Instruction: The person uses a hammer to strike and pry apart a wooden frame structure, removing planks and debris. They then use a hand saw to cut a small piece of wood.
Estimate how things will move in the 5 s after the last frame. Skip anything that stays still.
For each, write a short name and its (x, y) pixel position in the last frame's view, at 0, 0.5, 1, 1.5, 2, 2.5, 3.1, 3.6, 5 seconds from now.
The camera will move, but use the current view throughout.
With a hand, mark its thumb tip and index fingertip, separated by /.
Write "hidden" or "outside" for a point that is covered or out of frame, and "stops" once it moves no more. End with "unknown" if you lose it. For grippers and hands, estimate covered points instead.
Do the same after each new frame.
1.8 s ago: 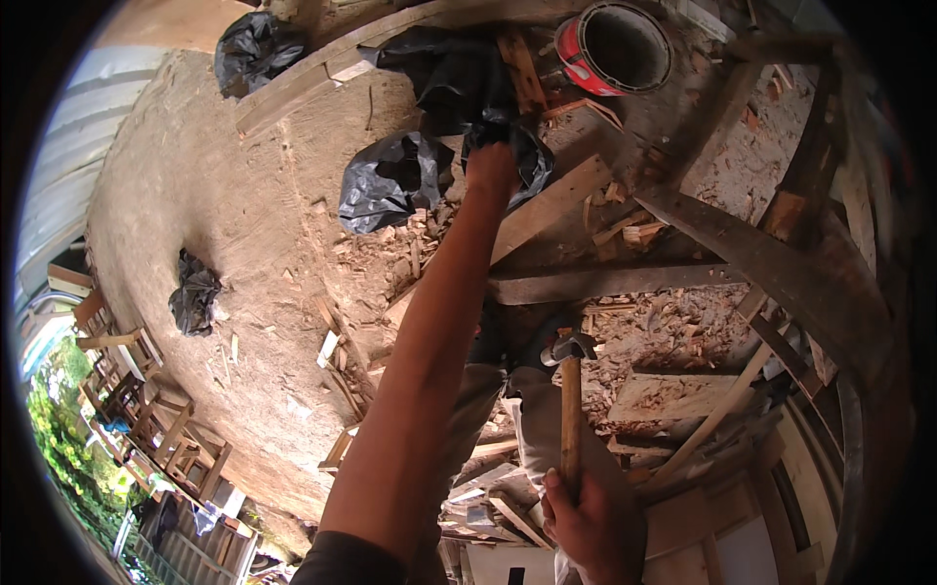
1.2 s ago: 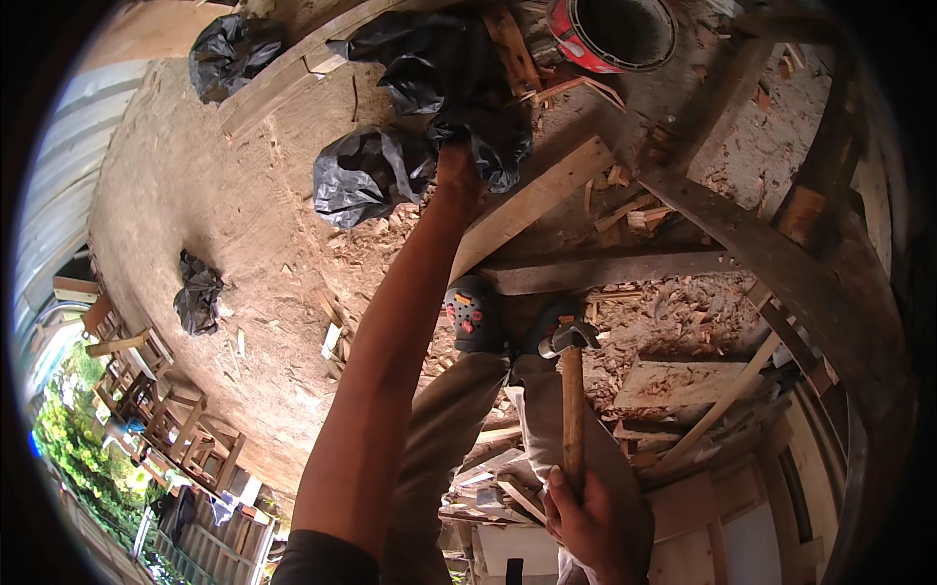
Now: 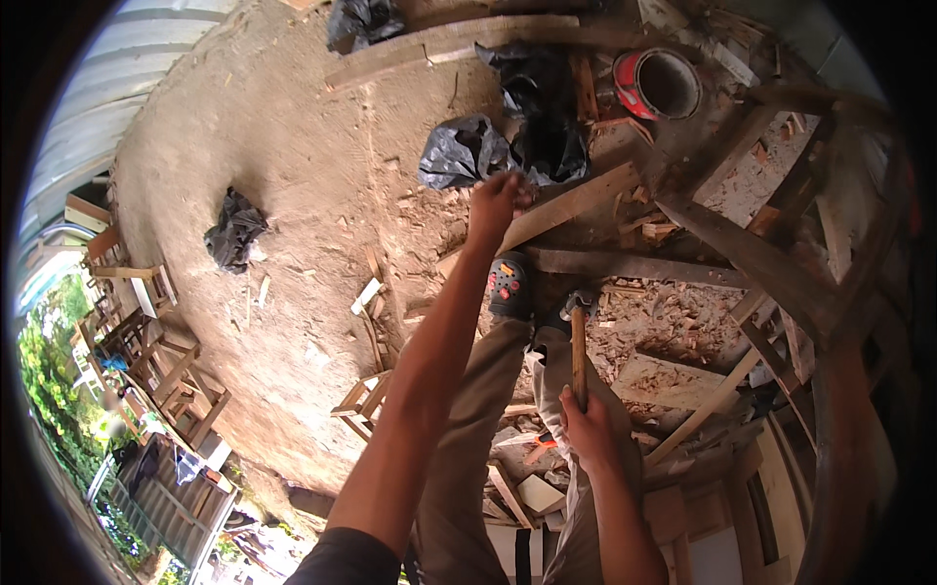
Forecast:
claw hammer with wooden handle: (578, 348) (685, 527) hidden (780, 458) (736, 474) (731, 471) (742, 461) (727, 461) (708, 461)
small metal nail: (527, 184) hidden hidden hidden hidden (810, 355) (815, 352) (814, 348) (806, 355)
left hand: (517, 177)/(521, 176) (463, 438)/(467, 386) unknown
right hand: (567, 389)/(563, 406) (613, 580)/(609, 582) unknown

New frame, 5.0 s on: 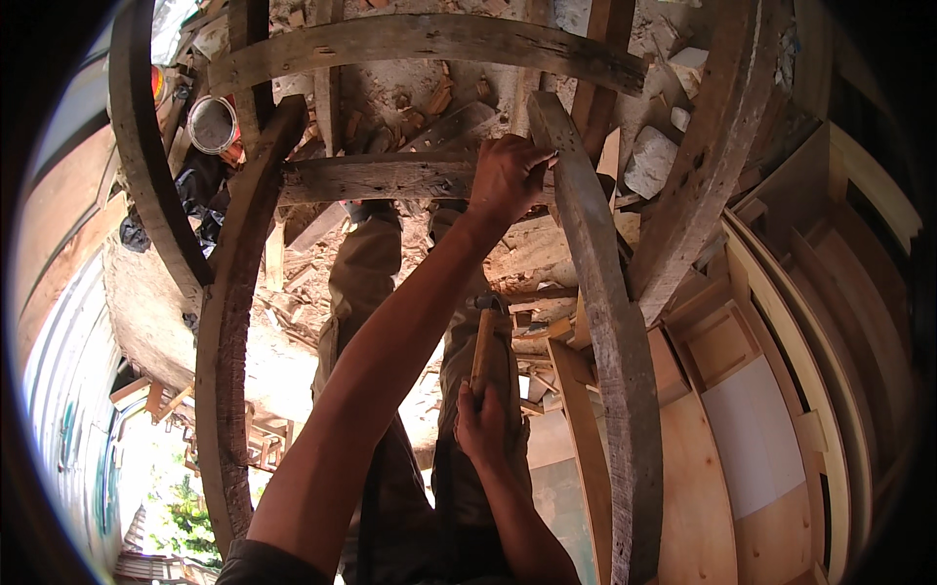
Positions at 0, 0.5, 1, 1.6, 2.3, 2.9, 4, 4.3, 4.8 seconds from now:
claw hammer with wooden handle: (482, 348) (481, 347) (483, 345) (622, 164) (631, 162) (604, 178) (670, 152) (610, 175) (667, 159)
small metal nail: (548, 158) (569, 141) (569, 140) (569, 148) (576, 151) (580, 144) hidden hidden hidden
left hand: (545, 160)/(552, 154) (572, 146)/(574, 139) (570, 147)/(572, 137) (568, 151)/(572, 141) (566, 153)/(573, 143) (567, 155)/(573, 148) (444, 121)/(435, 136) stops
right hand: (462, 388)/(470, 397) (462, 386)/(470, 396) (464, 388)/(469, 388) (589, 231)/(587, 239) (607, 224)/(602, 239) (595, 225)/(598, 243) (638, 217)/(628, 220) (605, 228)/(608, 236) (638, 222)/(629, 238)

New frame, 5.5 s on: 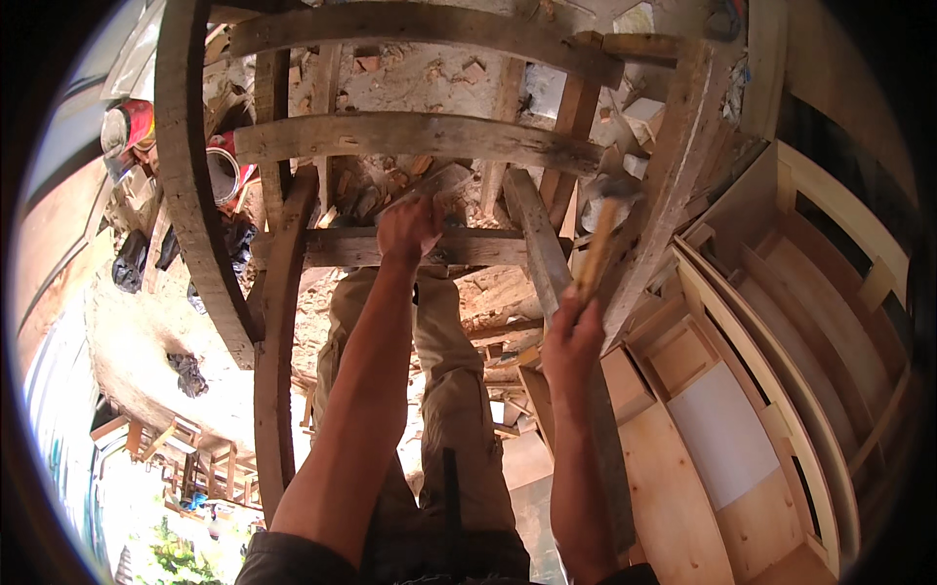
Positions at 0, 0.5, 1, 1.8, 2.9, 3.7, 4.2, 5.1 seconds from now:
claw hammer with wooden handle: (599, 241) (642, 263) (577, 256) (643, 232) (626, 260) (562, 250) (607, 213) (579, 264)
right hand: (567, 294)/(568, 298) (571, 297)/(569, 302) (563, 289)/(559, 309) (600, 281)/(582, 307) (561, 290)/(559, 293) (568, 286)/(550, 312) (600, 266)/(575, 298) (575, 286)/(563, 313)

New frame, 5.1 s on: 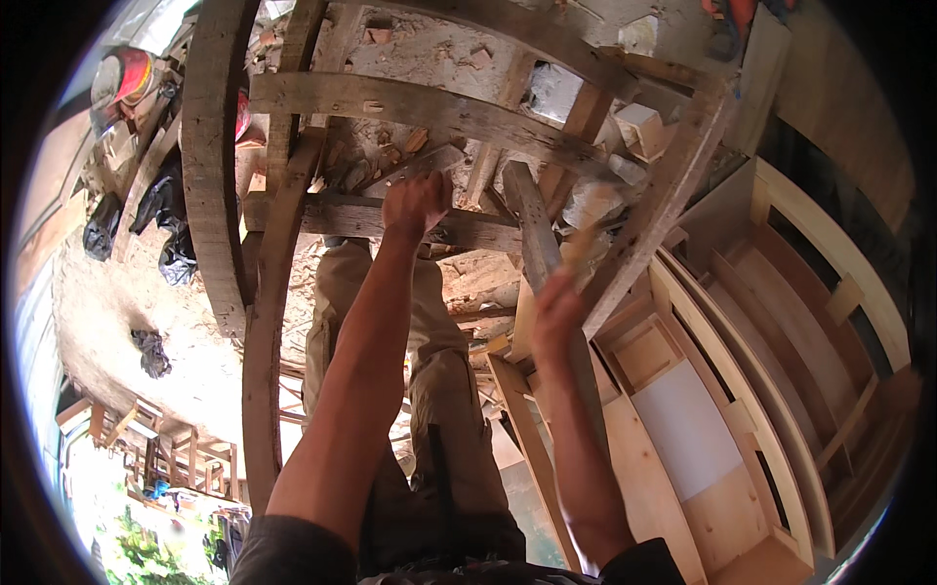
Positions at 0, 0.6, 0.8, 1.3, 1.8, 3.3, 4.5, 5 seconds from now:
claw hammer with wooden handle: (583, 246) (673, 154) (552, 257) (455, 245) (386, 304) (385, 313) (305, 322) (291, 314)
left hand: (444, 180)/(433, 188) (444, 181)/(434, 191) (448, 180)/(438, 187) (393, 189)/(392, 178) (279, 353)/(227, 305) (313, 315)/(312, 305) (228, 213)/(227, 207) (230, 216)/(227, 213)
right hand: (579, 265)/(564, 292) (642, 221)/(607, 249) (565, 276)/(547, 302) (447, 292)/(440, 308) (387, 346)/(397, 352) (382, 345)/(399, 343) (303, 352)/(314, 364) (290, 342)/(300, 352)

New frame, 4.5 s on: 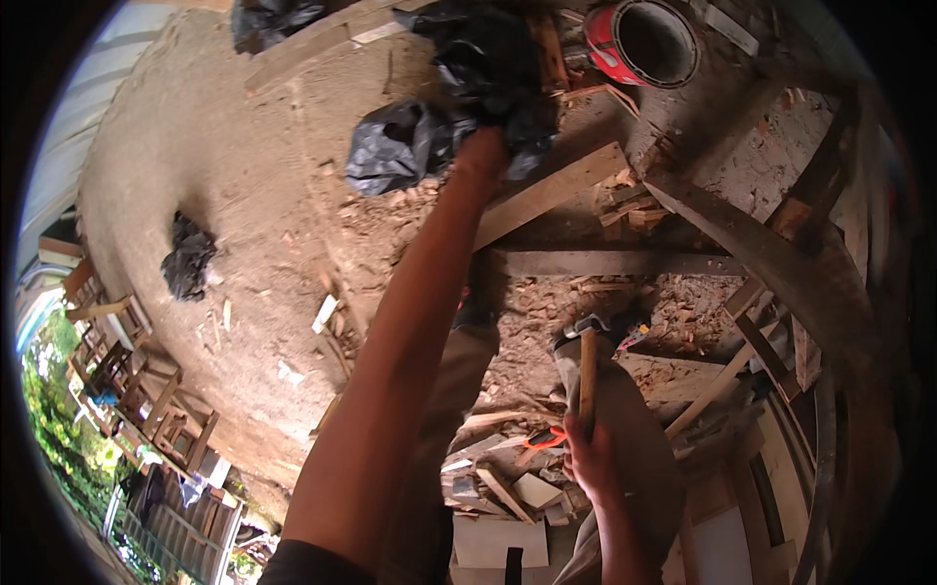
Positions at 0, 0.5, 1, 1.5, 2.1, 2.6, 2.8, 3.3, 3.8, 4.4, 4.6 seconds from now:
claw hammer with wooden handle: (589, 377) (601, 361) (581, 361) (609, 350) (625, 575) hidden hidden (800, 436) (768, 424) (756, 420) (754, 413)
small metal nail: hidden hidden hidden hidden (310, 292) hidden hidden (887, 305) (797, 245) stops
left hand: (500, 148)/(496, 140) (498, 155)/(487, 147) (498, 165)/(498, 149) (479, 161)/(478, 158) (293, 287)/(324, 263) unknown
right hand: (566, 420)/(569, 442) (580, 403)/(585, 424) (567, 403)/(573, 425) (586, 388)/(588, 415) outside unknown

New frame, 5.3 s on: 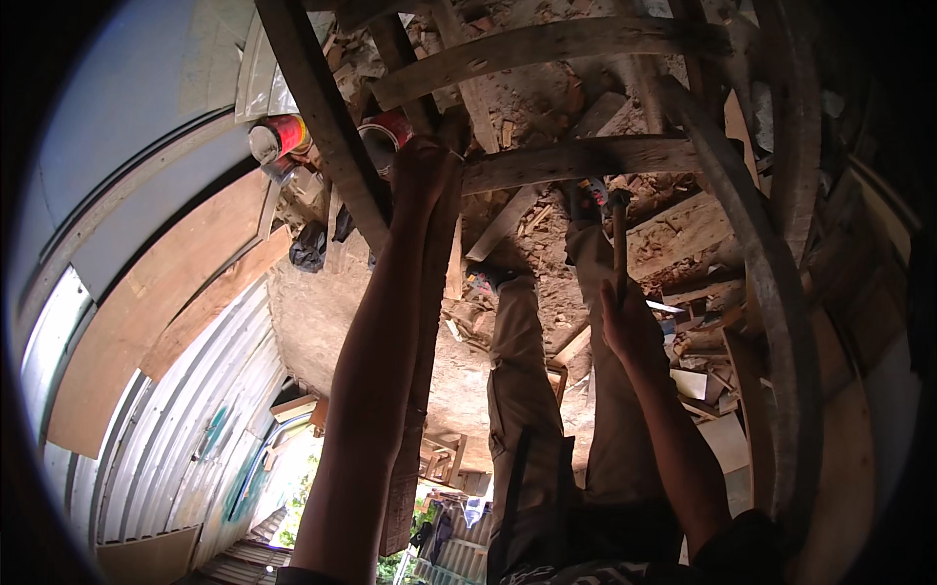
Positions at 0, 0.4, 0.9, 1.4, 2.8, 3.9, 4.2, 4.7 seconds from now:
claw hammer with wooden handle: (619, 244) (612, 240) (617, 238) (615, 237) (603, 234) (544, 192) (530, 180) (511, 181)
left hand: (442, 149)/(438, 149) (457, 143)/(443, 147) (465, 151)/(448, 147) (447, 146)/(448, 141) (464, 150)/(460, 143) stops
right hand: (603, 287)/(617, 302) (595, 284)/(612, 298) (601, 277)/(614, 293) (595, 286)/(608, 286) (588, 267)/(598, 259) (525, 237)/(530, 255) (525, 240)/(526, 238) (516, 229)/(520, 233)

